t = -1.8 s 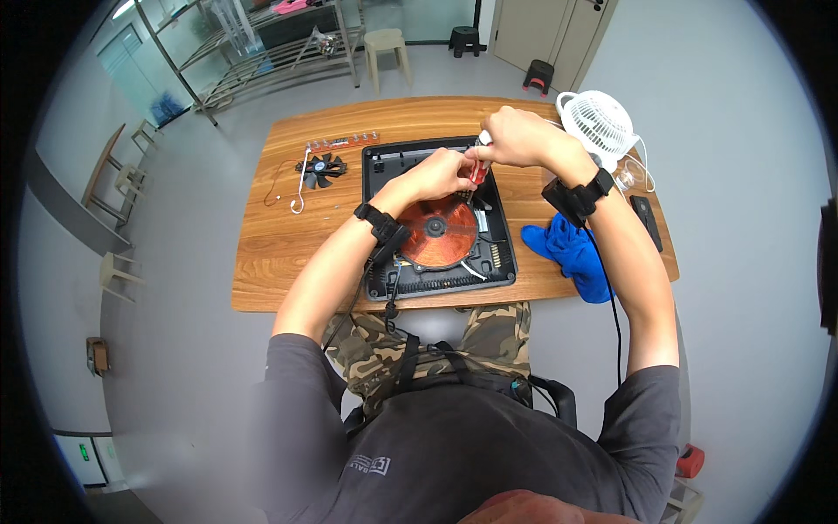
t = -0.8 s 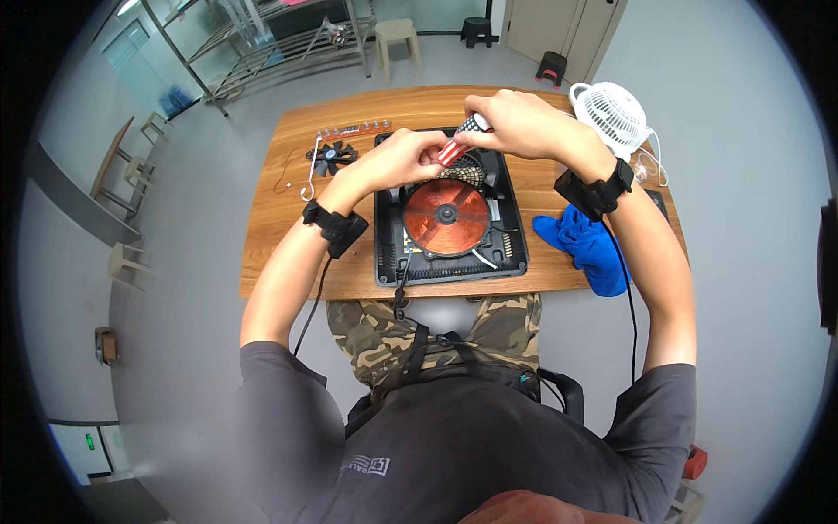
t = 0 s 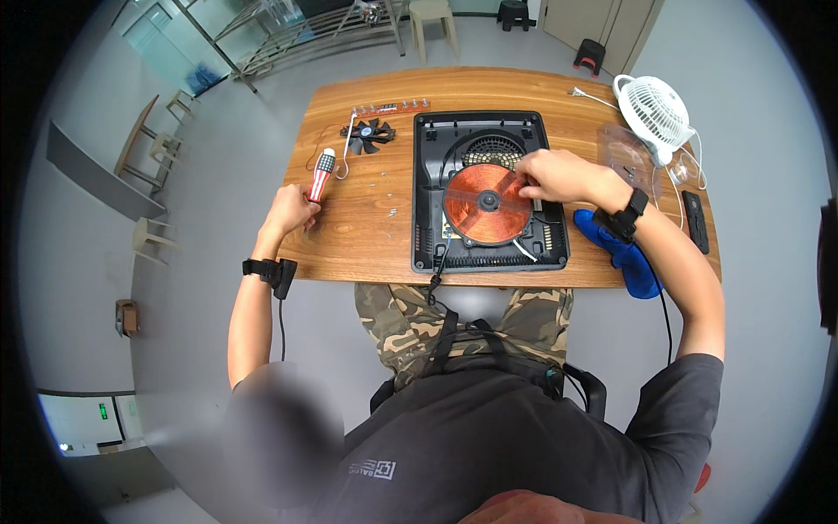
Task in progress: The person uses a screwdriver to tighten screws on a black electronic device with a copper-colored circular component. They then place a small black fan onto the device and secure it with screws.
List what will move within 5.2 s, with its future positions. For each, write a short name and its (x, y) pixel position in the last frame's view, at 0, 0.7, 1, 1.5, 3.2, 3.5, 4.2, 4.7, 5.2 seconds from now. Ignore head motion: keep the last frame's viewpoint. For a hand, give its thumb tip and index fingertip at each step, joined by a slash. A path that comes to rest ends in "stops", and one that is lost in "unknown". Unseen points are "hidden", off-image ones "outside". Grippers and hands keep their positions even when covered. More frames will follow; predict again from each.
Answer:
small black cooling fan: (367, 135) (367, 135) (367, 135) (367, 135) (379, 98) (376, 77) (396, 31) (396, 92) (403, 87)
left hand: (316, 204)/(314, 203) (323, 217)/(319, 220) (325, 220)/(319, 224) (326, 218)/(313, 221) (372, 107)/(378, 90) (372, 87)/(374, 69) (390, 48)/(386, 19) (392, 99)/(390, 77) (399, 96)/(394, 77)
right hand: (523, 195)/(528, 183) (541, 212)/(549, 203) stops

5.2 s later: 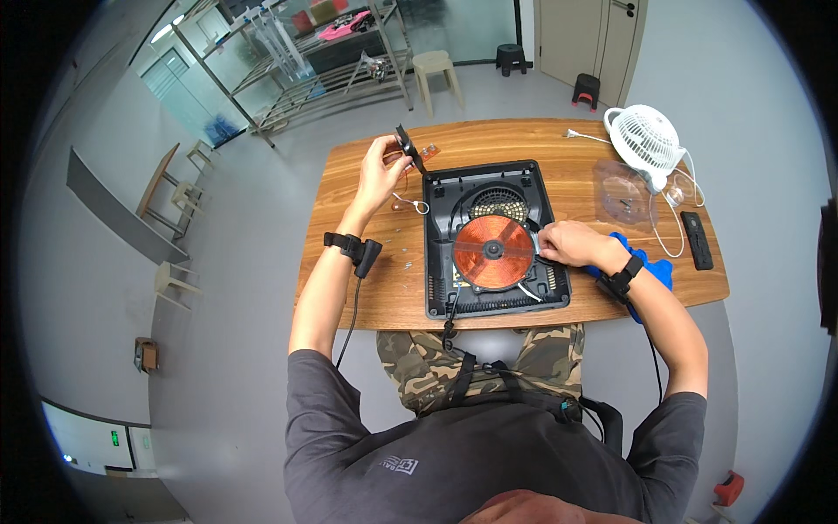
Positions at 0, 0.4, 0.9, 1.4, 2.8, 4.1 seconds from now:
small black cooling fan: (410, 149) (413, 139) (426, 111) (498, 175) (508, 195) (497, 207)
left hand: (407, 157)/(401, 141) (412, 149)/(406, 132) (420, 122)/(424, 91) (482, 185)/(491, 166) (496, 202)/(499, 187) (448, 205)/(456, 192)
right hand: (544, 253)/(551, 250) (545, 253)/(550, 250) (548, 199)/(552, 184) (515, 186)/(512, 158) (538, 202)/(538, 192) (531, 210)/(530, 200)

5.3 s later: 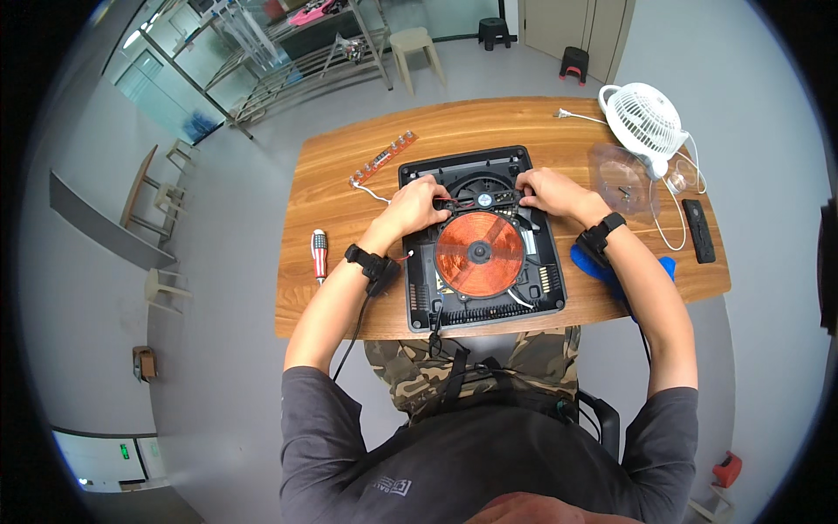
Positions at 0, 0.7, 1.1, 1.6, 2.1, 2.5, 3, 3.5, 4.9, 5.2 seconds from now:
left hand: (447, 214)/(445, 198) (433, 217)/(441, 194) (412, 245)/(421, 227) (408, 231)/(413, 222) (418, 249)/(418, 242) (425, 266)/(422, 256) (419, 264)/(420, 254) (417, 262)/(417, 250) (426, 277)/(427, 268) (422, 288)/(427, 284)
right hand: (524, 203)/(523, 191) (526, 202)/(522, 188) (516, 202)/(508, 187) (466, 219)/(450, 208) (466, 218)/(450, 212) (465, 220)/(446, 210) (443, 232)/(433, 223) (437, 234)/(428, 229) (443, 238)/(428, 236) (443, 238)/(428, 235)

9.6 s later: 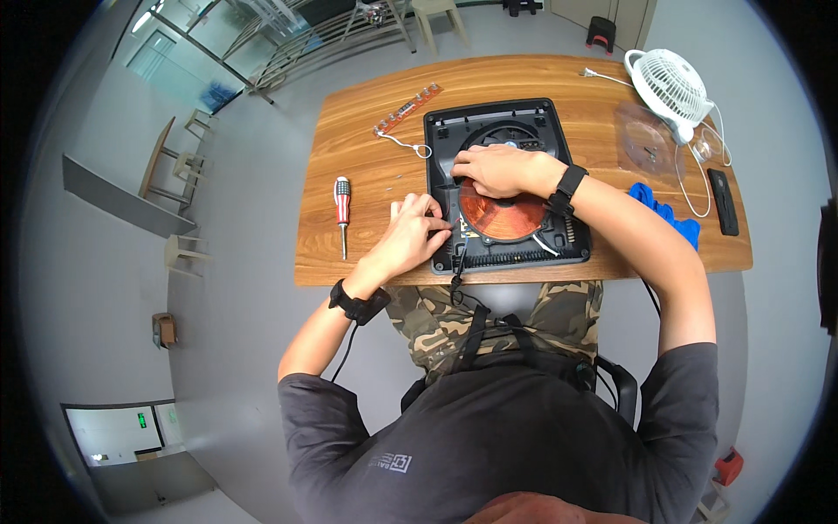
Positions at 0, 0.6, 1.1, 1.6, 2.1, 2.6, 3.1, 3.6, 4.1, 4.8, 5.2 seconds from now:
orange circuit board strip with white cable: (407, 109) (410, 105) (412, 107) (451, 87) (507, 117) (508, 133) (503, 144) (496, 127) (497, 114) (373, 91) (371, 125)
left hand: (445, 235)/(446, 228) (386, 128)/(375, 121) (397, 130)/(390, 120) (416, 111)/(420, 94) (468, 129)/(475, 113) (470, 145)/(476, 129) (470, 156)/(475, 139) (442, 148)/(451, 128) (445, 132)/(452, 118) (346, 125)/(341, 115) (351, 152)/(343, 145)
right hand: (476, 186)/(457, 174) (500, 157)/(488, 150) (542, 144)/(533, 137) (547, 111)/(538, 87) (544, 124)/(536, 103) (550, 143)/(542, 126) (548, 154)/(543, 136) (546, 131)/(539, 112) (546, 125)/(539, 107) (536, 113)/(531, 93) (589, 138)/(584, 122)

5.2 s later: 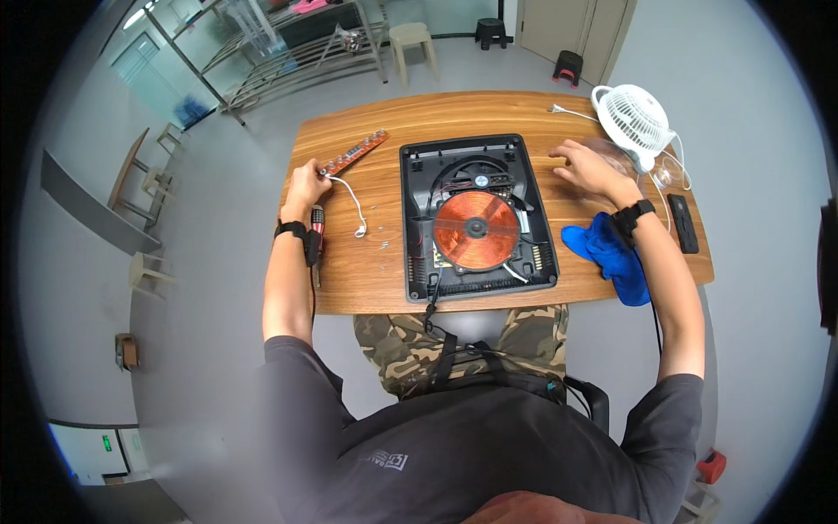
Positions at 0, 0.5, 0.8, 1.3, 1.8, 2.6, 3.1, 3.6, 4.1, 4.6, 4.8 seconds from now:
red and white flag-pattern screwdriver: (318, 233) (318, 233) (316, 240) (326, 217) (414, 177) (473, 150) (501, 144) (550, 137) (571, 147) (568, 151) (567, 154)
small metal screw: hidden hidden hidden hidden hidden (374, 207) (380, 166) (492, 163) (510, 174) stops
left hand: (327, 178)/(320, 171) (336, 192)/(332, 179) (330, 216)/(311, 200) (344, 212)/(336, 203) (427, 182)/(424, 162) (375, 205)/(372, 202) (379, 167)/(379, 167) (486, 165)/(488, 160) (505, 174)/(505, 169) stops
right hand: (557, 172)/(553, 157) (531, 174)/(525, 161) (484, 174)/(487, 170) (412, 175)/(419, 159) (427, 169)/(437, 151) (485, 142)/(492, 124) (511, 136)/(519, 120) (550, 132)/(557, 119) (564, 142)/(576, 128) (559, 145)/(571, 133) (555, 147)/(567, 136)

